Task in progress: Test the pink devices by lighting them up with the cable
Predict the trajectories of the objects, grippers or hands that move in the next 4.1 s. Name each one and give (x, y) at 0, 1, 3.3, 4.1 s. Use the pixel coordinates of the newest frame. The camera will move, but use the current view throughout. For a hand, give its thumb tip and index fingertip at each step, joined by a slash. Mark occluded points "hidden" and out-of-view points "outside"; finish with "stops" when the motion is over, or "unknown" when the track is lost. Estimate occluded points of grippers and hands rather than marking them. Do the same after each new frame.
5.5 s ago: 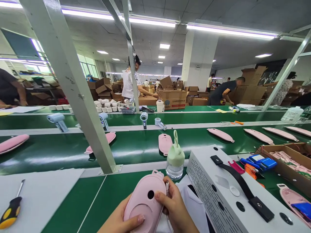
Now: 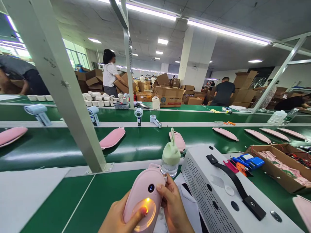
pink oval device: (144, 201) (147, 201) (158, 139) (158, 139)
pink oval device: (112, 138) (112, 138) (135, 200) (122, 206)
white charging cable: (165, 179) (168, 180) hidden (141, 214)
left hand: (148, 205)/(148, 193) outside/(141, 190) (125, 189)/(129, 185) (124, 200)/(121, 193)
right hand: (156, 186)/(156, 178) (159, 182)/(159, 176) (150, 187)/(158, 173) (142, 217)/(145, 231)

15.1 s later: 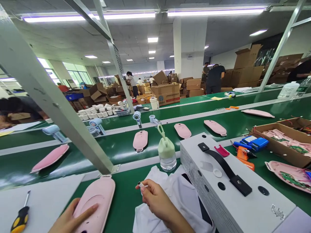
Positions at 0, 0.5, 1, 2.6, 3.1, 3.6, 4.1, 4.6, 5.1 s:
pink oval device: (95, 205) (115, 182) (120, 184) hidden (103, 211) (111, 205) (107, 206) (124, 189) (73, 182)
white charging cable: (142, 186) (131, 210) hidden (138, 198) (133, 209) (138, 207) (137, 205) (143, 196) (153, 183)
left hand: (100, 195)/(93, 199) (114, 179)/(112, 170) (115, 185)/(104, 174) unknown
right hand: (140, 183)/(137, 190) (129, 213)/(129, 217) (140, 189)/(137, 189) (136, 201)/(131, 201) (134, 210)/(126, 212) (138, 209)/(130, 211) (136, 208)/(132, 204) (142, 197)/(139, 202) (142, 187)/(144, 194)

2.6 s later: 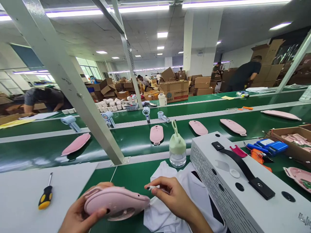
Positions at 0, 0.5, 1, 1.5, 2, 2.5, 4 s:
pink oval device: hidden (123, 196) (129, 191) (126, 192) (142, 178) (98, 167) (142, 189)
white charging cable: (152, 188) (147, 197) (152, 196) (151, 195) (155, 187) (164, 176) (165, 170)
right hand: (150, 190)/(145, 190) (148, 199)/(141, 199) (152, 198)/(144, 199) (150, 197)/(145, 193) (155, 188)/(152, 192) (154, 178)/(155, 186) (155, 174)/(160, 175)

